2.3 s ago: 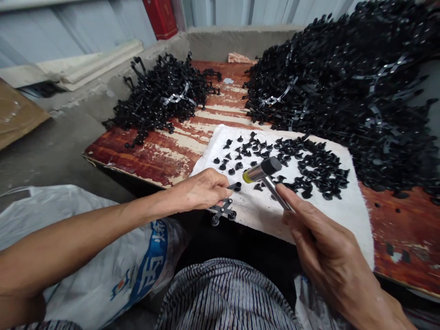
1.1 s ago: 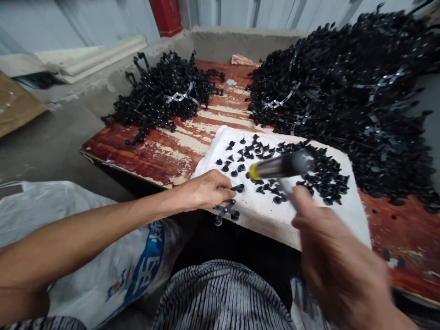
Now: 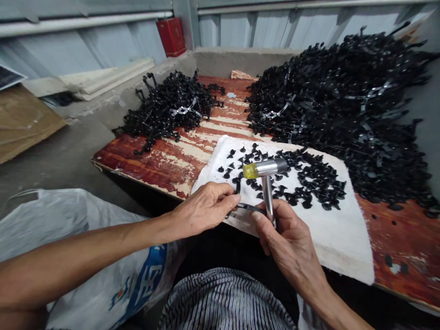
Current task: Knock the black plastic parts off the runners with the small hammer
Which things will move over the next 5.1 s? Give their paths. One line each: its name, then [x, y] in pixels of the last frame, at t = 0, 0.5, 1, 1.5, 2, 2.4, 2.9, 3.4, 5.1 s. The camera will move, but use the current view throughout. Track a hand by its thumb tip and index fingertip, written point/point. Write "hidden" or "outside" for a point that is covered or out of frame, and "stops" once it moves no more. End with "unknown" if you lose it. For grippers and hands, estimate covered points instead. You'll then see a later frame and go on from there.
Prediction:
small hammer with yellow tip: [271, 215] [281, 217] [282, 216] [280, 215] [280, 191] [275, 185] [280, 190] [275, 190] [324, 187]
black plastic runner: [239, 204] [224, 192] [224, 192] [219, 192] [219, 190] [219, 191] [220, 190] [220, 191] hidden
left hand: [240, 200]/[230, 213] [234, 186]/[230, 192] [233, 186]/[230, 191] [231, 186]/[223, 194] [229, 187]/[222, 191] [230, 186]/[221, 192] [230, 185]/[221, 192] [230, 187]/[220, 192] [188, 104]/[186, 106]
right hand: [253, 208]/[256, 213] [269, 210]/[267, 217] [270, 209]/[269, 216] [270, 210]/[265, 214] [284, 200]/[269, 175] [280, 194]/[265, 167] [282, 198]/[268, 172] [278, 199]/[263, 175] [322, 191]/[314, 173]

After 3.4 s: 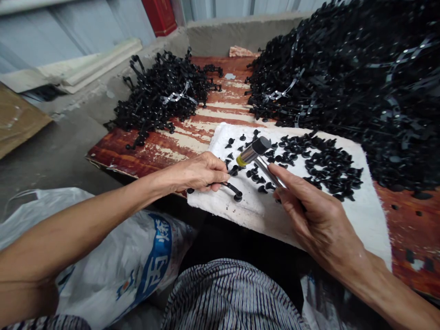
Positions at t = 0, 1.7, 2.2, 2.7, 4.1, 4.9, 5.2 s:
small hammer with yellow tip: [277, 183] [337, 178] [343, 183] [348, 188] [384, 126] [337, 153] [324, 165]
black plastic runner: hidden hidden hidden [257, 80] [277, 101] [274, 183] [260, 172]
left hand: [227, 180]/[217, 187] [176, 88]/[175, 91] [269, 109]/[266, 106] [253, 94]/[254, 80] [281, 109]/[278, 111] [283, 177]/[264, 188] [272, 165]/[253, 168]
right hand: [282, 193]/[263, 166] [335, 182]/[325, 160] unknown

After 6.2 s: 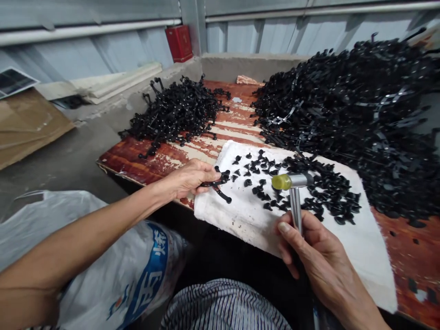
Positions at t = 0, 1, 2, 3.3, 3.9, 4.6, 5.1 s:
small hammer with yellow tip: [298, 226] [292, 228] [292, 228] [292, 229] [292, 228] [280, 217] [245, 183]
black plastic runner: [214, 184] [213, 182] [206, 184] [205, 188] stops
left hand: [224, 177]/[218, 182] [219, 176]/[214, 181] [218, 182]/[208, 184] [216, 185]/[208, 188] [216, 185]/[207, 189] [214, 184]/[206, 189] [213, 185]/[211, 188]
right hand: [279, 219]/[280, 227] [274, 220]/[275, 227] [276, 221]/[276, 228] [276, 220]/[276, 227] [275, 222]/[277, 228] [273, 217]/[266, 209] [257, 203]/[236, 174]

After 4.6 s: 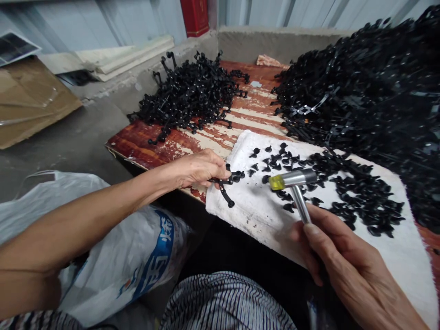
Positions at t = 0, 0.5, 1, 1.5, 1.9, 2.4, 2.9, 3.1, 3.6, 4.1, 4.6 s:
small hammer with yellow tip: [307, 222] [270, 180] [269, 181] [271, 180] [281, 179] [282, 199] [283, 199] [282, 199] [271, 194] [277, 178] [269, 181]
black plastic runner: [220, 181] [219, 182] [218, 183] [231, 192] [240, 182] [230, 172] stops
left hand: [228, 177]/[221, 182] [227, 178]/[225, 182] [227, 180]/[224, 183] [242, 186]/[231, 191] [254, 177]/[243, 179] [231, 170]/[226, 168] stops
right hand: [301, 222]/[288, 210] [282, 205]/[259, 169] [283, 210]/[260, 172] [251, 181]/[258, 183] [258, 173]/[266, 183] [265, 192]/[264, 200] [268, 194]/[262, 200] [269, 194]/[262, 199] [267, 195]/[260, 190] [290, 198]/[271, 167] [291, 201]/[271, 168]

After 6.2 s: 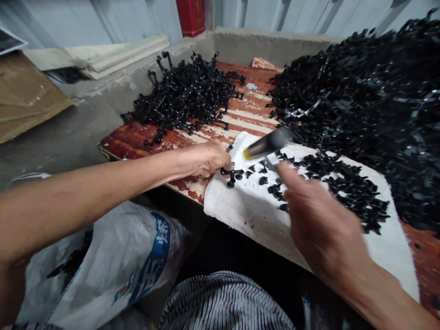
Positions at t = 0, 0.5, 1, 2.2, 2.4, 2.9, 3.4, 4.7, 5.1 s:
small hammer with yellow tip: [285, 178] [276, 183] [278, 182] [298, 187] [298, 187] [296, 183] [293, 170] [281, 178] [299, 187]
black plastic runner: [229, 171] [230, 173] [225, 185] [239, 181] [239, 181] [236, 180] [232, 175] [246, 194] [253, 188]
left hand: [230, 173]/[228, 166] [232, 173]/[228, 171] [228, 178]/[227, 179] [244, 172]/[241, 177] [244, 172]/[241, 177] [239, 173]/[236, 176] [238, 171]/[237, 167] [249, 189]/[242, 192] [252, 178]/[244, 193]
right hand: [294, 204]/[278, 165] [291, 202]/[271, 171] [301, 198]/[276, 175] [306, 196]/[291, 174] [307, 197]/[291, 174] [300, 192]/[285, 168] [297, 182]/[282, 157] [266, 178]/[267, 175] [282, 184]/[284, 185]

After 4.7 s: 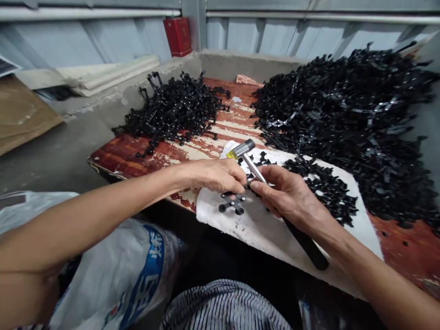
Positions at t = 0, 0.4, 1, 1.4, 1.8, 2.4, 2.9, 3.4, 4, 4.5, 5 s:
small hammer with yellow tip: [263, 182] [279, 189] [281, 203] [286, 203] [298, 230] [300, 232] [299, 232] [299, 224] [306, 194] [282, 191] [332, 217]
black plastic runner: [234, 198] [241, 192] [229, 201] [228, 200] [231, 197] [234, 198] [233, 199] [230, 192] [229, 191] [228, 194] [193, 122]
left hand: [237, 193]/[231, 197] [239, 183]/[233, 198] [232, 191]/[229, 201] [237, 192]/[230, 201] [242, 191]/[237, 197] [249, 196]/[238, 199] [251, 197]/[236, 199] [247, 196]/[233, 198] [242, 194]/[231, 194] [241, 193]/[230, 195] [202, 114]/[197, 119]
right hand: [250, 183]/[252, 180] [264, 187]/[267, 188] [287, 213]/[274, 197] [282, 208]/[275, 195] [296, 233]/[287, 221] [299, 232]/[290, 217] [299, 233]/[291, 219] [298, 229]/[287, 206] [304, 210]/[291, 177] [297, 213]/[280, 180] [333, 216]/[326, 193]

